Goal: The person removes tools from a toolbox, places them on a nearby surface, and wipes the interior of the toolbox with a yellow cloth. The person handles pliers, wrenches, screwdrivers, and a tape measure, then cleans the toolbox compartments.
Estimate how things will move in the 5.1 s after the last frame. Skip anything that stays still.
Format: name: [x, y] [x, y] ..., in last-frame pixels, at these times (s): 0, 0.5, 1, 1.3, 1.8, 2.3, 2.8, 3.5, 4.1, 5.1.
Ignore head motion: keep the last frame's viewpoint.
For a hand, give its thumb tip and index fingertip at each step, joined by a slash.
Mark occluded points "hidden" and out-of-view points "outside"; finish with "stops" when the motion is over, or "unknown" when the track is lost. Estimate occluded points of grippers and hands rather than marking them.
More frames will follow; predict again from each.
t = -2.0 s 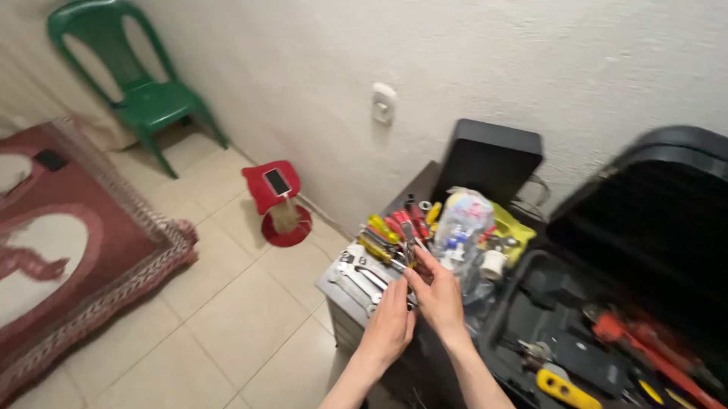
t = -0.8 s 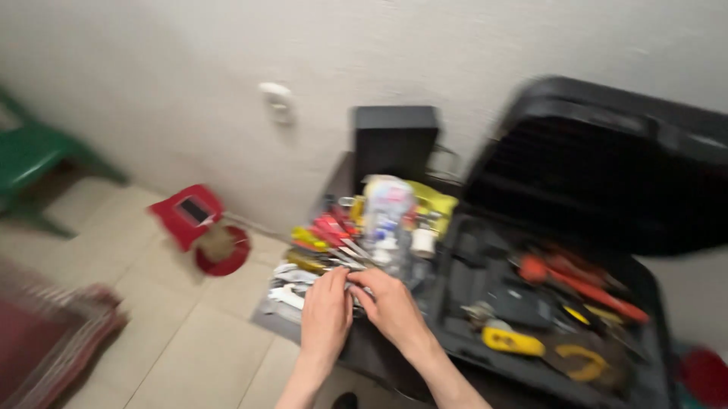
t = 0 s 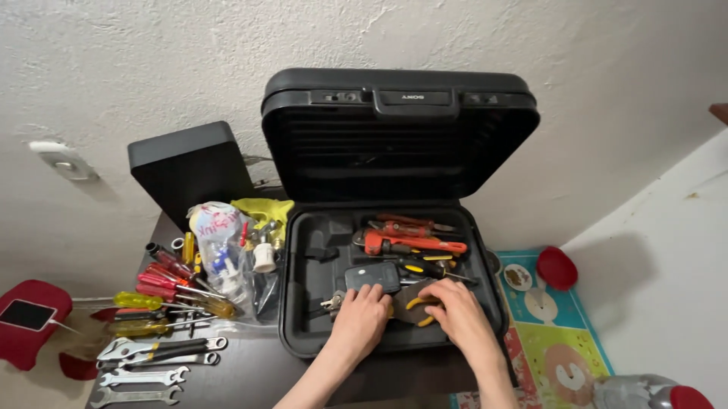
yellow-handled putty knife: [396, 304] [349, 270] [208, 274] [237, 222] [249, 217] [250, 221] [253, 246] stops
small yellow-handled cutting pliers: [432, 308] [382, 248] [283, 233] [279, 229] [277, 233] [262, 246] [218, 341] [236, 342] hidden hidden
yellow cloth: [264, 214] [264, 214] [264, 214] [264, 214] [264, 214] [264, 214] [264, 214] [264, 214] [269, 206] [312, 224]
left hand: [382, 311]/[384, 308] [347, 291]/[337, 278] [218, 310]/[197, 283] [234, 258]/[230, 238] [252, 254]/[245, 231] [233, 267]/[235, 237] [229, 348]/[220, 330] [245, 344]/[224, 332] [270, 253]/[253, 225] [275, 221]/[280, 210]
right hand: [425, 309]/[419, 298] [396, 246]/[391, 233] [289, 240]/[293, 220] [286, 237]/[290, 218] [281, 242]/[287, 221] [263, 262]/[267, 239] [222, 338]/[220, 334] [240, 293]/[239, 292] [270, 224]/[277, 208] [333, 191]/[325, 184]

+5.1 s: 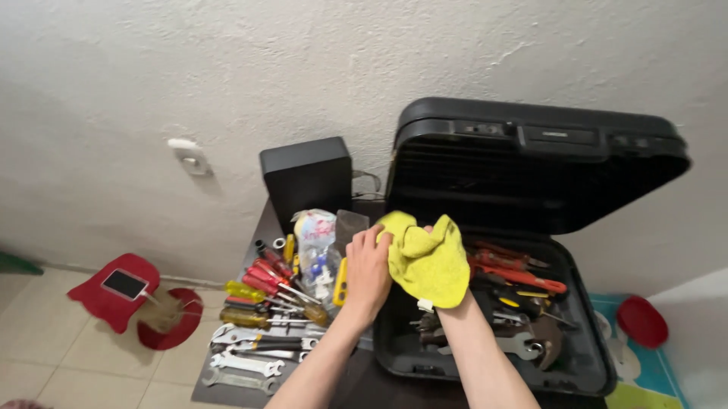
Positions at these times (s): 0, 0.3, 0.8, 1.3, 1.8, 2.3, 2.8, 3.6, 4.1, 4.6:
yellow cloth: [428, 259] [451, 244] [481, 195] [496, 214] stops
large red-handled screwdriver: [500, 261] [500, 261] [500, 261] [500, 261] [500, 261] [511, 273] [509, 269] [514, 260] [505, 273] [381, 362]
left hand: [388, 249]/[392, 238] [431, 224]/[417, 208] [463, 240]/[480, 213] [465, 249]/[474, 232] [504, 281]/[509, 272] [529, 347]/[522, 289] [497, 304]/[514, 281] [504, 287]/[523, 272] [489, 296]/[491, 274] [366, 388]/[367, 362]
right hand: [445, 227]/[435, 218] [482, 222]/[462, 213] [481, 211]/[475, 192] [527, 228]/[510, 219] [537, 293]/[543, 279] [530, 293]/[531, 270] [531, 290]/[531, 266] [526, 277]/[531, 253] [518, 287]/[514, 271] [399, 381]/[400, 361]

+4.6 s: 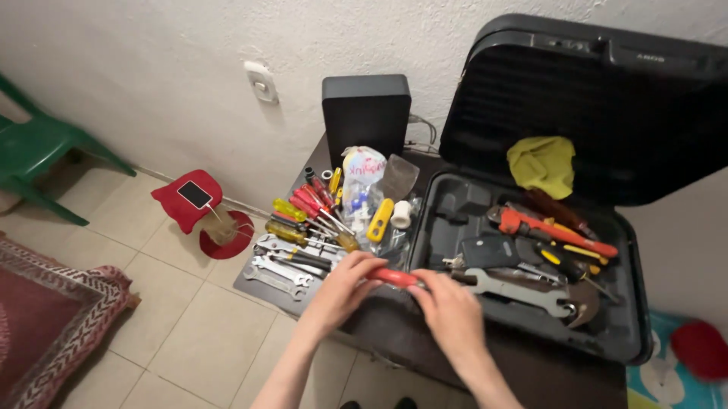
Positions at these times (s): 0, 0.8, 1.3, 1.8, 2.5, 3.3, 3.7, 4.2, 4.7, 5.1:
large red-handled screwdriver: [398, 278] [329, 258] [321, 254] [309, 255] stops
large double open-ended wrench: [518, 293] [518, 293] [518, 293] [518, 293] [502, 281] [285, 275] [284, 273] [277, 285] stops
dark-handled claw hammer: [535, 290] [535, 290] [535, 290] [535, 290] [535, 290] [535, 290] [535, 290] [535, 290] [510, 295] [512, 294]
left hand: [381, 281]/[386, 262] [303, 258]/[308, 241] [296, 255]/[296, 232] [423, 280]/[433, 268] [490, 280]/[483, 282] [257, 277]/[264, 264] [261, 273]/[266, 268] [344, 254]/[347, 248] [467, 299]/[476, 285] [473, 299]/[480, 281]
right hand: [411, 289]/[415, 275] [338, 270]/[333, 251] [337, 269]/[332, 267] [446, 279]/[441, 272] [523, 300]/[522, 292] [299, 295]/[284, 271] [304, 298]/[286, 274] [382, 265]/[376, 257] [538, 311]/[536, 295] [530, 310]/[528, 292]

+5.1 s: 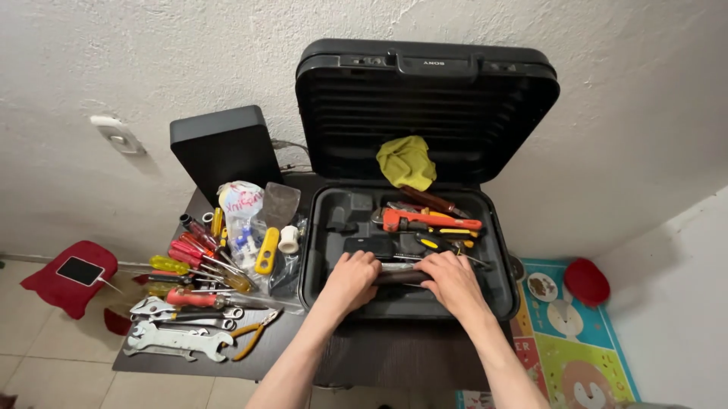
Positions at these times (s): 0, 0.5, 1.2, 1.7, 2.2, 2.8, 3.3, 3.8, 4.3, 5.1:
dark-handled claw hammer: [404, 276] [407, 274] [364, 282] [334, 290] [367, 337] [422, 363] [429, 354] [416, 354] stops
black and yellow screwdriver: [437, 244] [437, 244] [437, 244] [437, 244] [437, 244] [437, 244] [437, 244] [412, 293] [347, 261] [209, 263]
left hand: [373, 292]/[375, 273] [391, 288]/[381, 272] [341, 289]/[336, 281] [304, 299]/[302, 285] [339, 347]/[336, 326] [406, 372]/[401, 352] [409, 361]/[409, 344] [407, 300]/[398, 289] [339, 272]/[334, 255] [182, 281]/[191, 255]
right hand: [421, 286]/[416, 270] [423, 281]/[418, 265] [375, 295]/[365, 277] [342, 302]/[341, 290] [371, 351]/[364, 327] [436, 376]/[427, 351] [435, 365]/[432, 345] [432, 303]/[427, 288] [355, 274]/[348, 255] [212, 276]/[198, 268]

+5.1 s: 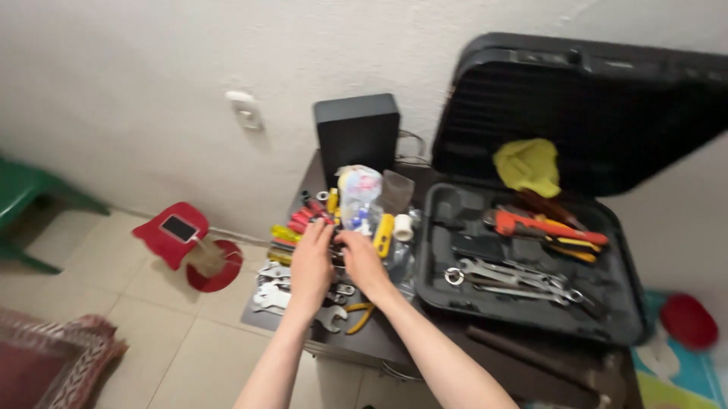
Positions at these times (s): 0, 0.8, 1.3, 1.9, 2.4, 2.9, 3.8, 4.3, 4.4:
small dark gray plastic case: [479, 247] [482, 254] [491, 233] [366, 192] [331, 100] [335, 108] stops
orange pipe wrench: [547, 228] [547, 228] [547, 228] [547, 228] [547, 228] [547, 228] [532, 240] [510, 200] [484, 194]
left hand: [322, 248]/[333, 226] [486, 281]/[493, 258] [491, 231]/[488, 221] [360, 199]/[343, 176] [326, 121]/[313, 94] [377, 151]/[380, 136] [501, 256]/[513, 225] [482, 208]/[490, 195] [455, 199]/[467, 187]
right hand: [343, 249]/[334, 239] [536, 291]/[528, 279] [498, 274]/[518, 223] [374, 212]/[368, 184] [335, 115]/[322, 91] [387, 143]/[381, 135] [556, 252]/[554, 236] [530, 211]/[534, 193] [501, 207]/[503, 188]

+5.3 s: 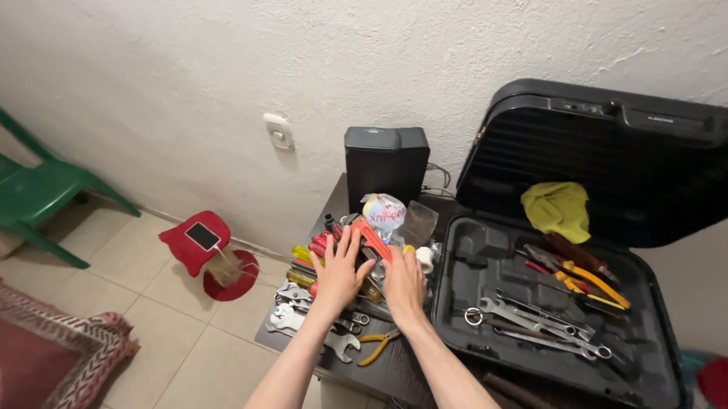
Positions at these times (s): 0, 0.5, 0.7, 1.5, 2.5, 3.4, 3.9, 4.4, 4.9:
orange pipe wrench: [374, 242] [377, 247] [383, 261] stops
small silver wrench: hidden hidden hidden [533, 333] [312, 313] [319, 327] [319, 327] [319, 327] hidden
thin metal rod tool: [540, 310] [540, 310] [540, 310] [540, 310] [540, 310] [540, 310] [545, 331] [540, 301] [374, 285]
left hand: [373, 260]/[358, 232] [375, 263]/[360, 233] [409, 266]/[404, 242] [521, 335]/[518, 328] [307, 319]/[304, 315] [444, 310]/[445, 305] [527, 319]/[531, 317] [518, 294]/[523, 293] [357, 284]/[363, 276]
right hand: [382, 263]/[387, 251] [380, 271]/[389, 259] [424, 276]/[424, 272] [540, 346]/[540, 339] [322, 326]/[321, 319] [459, 309]/[456, 305] [562, 345]/[563, 338] [555, 314]/[557, 311] [388, 298]/[384, 284]

